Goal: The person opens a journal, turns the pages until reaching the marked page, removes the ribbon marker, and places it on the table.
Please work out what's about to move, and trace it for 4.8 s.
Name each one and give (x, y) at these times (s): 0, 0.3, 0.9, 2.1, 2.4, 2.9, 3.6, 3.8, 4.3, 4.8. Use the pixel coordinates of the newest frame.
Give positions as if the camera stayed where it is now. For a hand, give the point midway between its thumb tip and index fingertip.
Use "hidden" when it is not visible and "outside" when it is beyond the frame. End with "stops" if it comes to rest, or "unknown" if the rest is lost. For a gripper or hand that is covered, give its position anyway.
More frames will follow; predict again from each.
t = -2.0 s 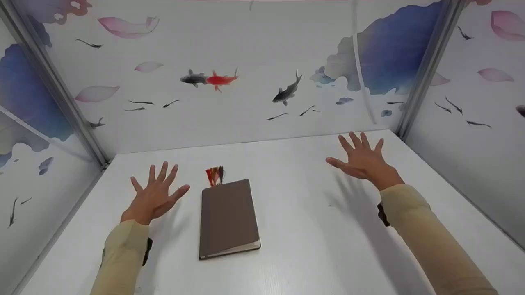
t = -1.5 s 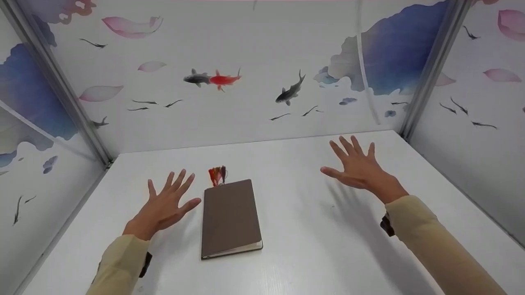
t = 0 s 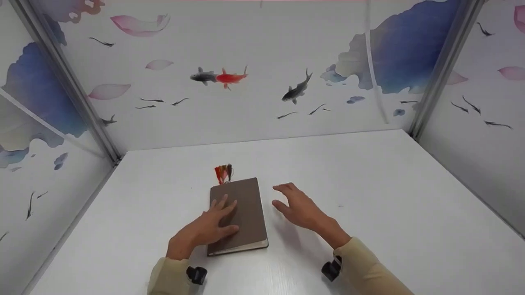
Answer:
brown hardcover journal: (237, 216) (237, 216) (237, 218) (236, 215) (236, 214) (235, 213) (232, 214) (230, 215) (218, 217) (211, 219)
left hand: (241, 214) (244, 217) (242, 221) (243, 222) (243, 226) (246, 225) (231, 212) (220, 208) (195, 217) (187, 228)
right hand: (277, 195) (271, 200) (265, 211) (262, 206) (261, 205) (259, 202) (248, 206) (245, 216) (245, 231) (247, 237)

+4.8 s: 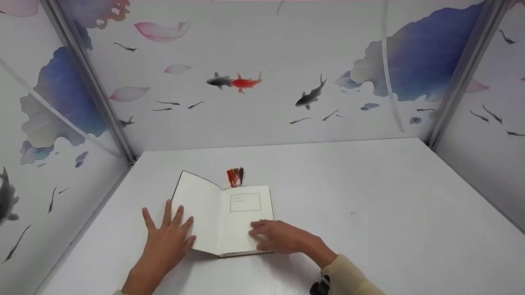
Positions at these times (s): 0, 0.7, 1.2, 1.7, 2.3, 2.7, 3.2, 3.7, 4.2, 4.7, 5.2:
left hand: (200, 229) (227, 223) (233, 213) stops
right hand: (259, 241) (259, 244) (260, 247) (258, 245) (254, 241) (250, 242) (253, 241) (261, 232) (272, 211) (280, 200) (270, 204)

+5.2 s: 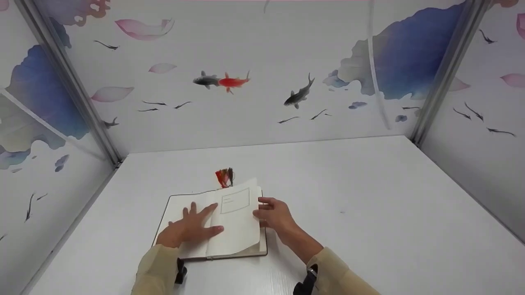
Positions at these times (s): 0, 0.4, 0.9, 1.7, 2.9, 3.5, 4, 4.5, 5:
left hand: (223, 215) (222, 217) (204, 229) (170, 211) (174, 214) (205, 223) (211, 223) stops
right hand: (260, 205) (258, 203) (254, 196) (222, 203) (213, 225) (218, 225) (231, 209) (235, 214) (236, 217)

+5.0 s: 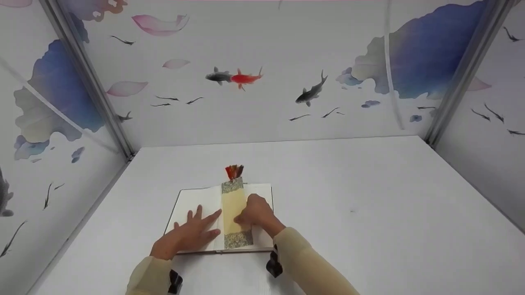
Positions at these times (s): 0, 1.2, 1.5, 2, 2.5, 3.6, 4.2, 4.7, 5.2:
cream bookmark with dark tassel: (235, 214) (273, 172) (299, 159) (327, 163) (332, 192) (338, 206) stops
right hand: (246, 213) (284, 169) (311, 156) (338, 162) (344, 190) (346, 207) (329, 196) (293, 200) (263, 214)

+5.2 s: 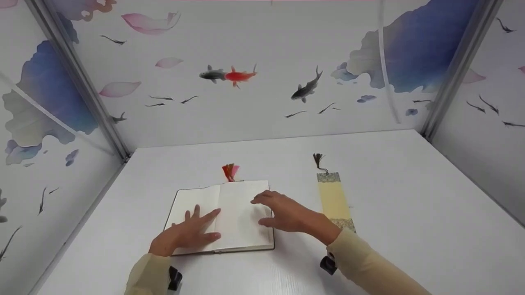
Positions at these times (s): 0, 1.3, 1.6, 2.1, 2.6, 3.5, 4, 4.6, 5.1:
right hand: (260, 212) (251, 236) (258, 223) (269, 198) (264, 200) (219, 214) (218, 225) (219, 227) (225, 222)

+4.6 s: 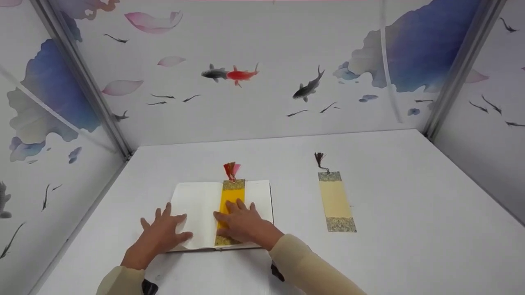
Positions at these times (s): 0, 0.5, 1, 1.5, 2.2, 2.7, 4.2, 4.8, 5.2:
yellow bookmark with red tassel: (231, 212) (233, 214) (237, 213) (236, 210) (243, 198) (280, 168) (361, 194) (360, 200) (360, 200)
left hand: (194, 225) (207, 225) (218, 223) stops
right hand: (220, 224) (226, 220) (244, 208) (245, 212) (254, 192) (292, 166) (373, 193) (370, 199) (368, 200)

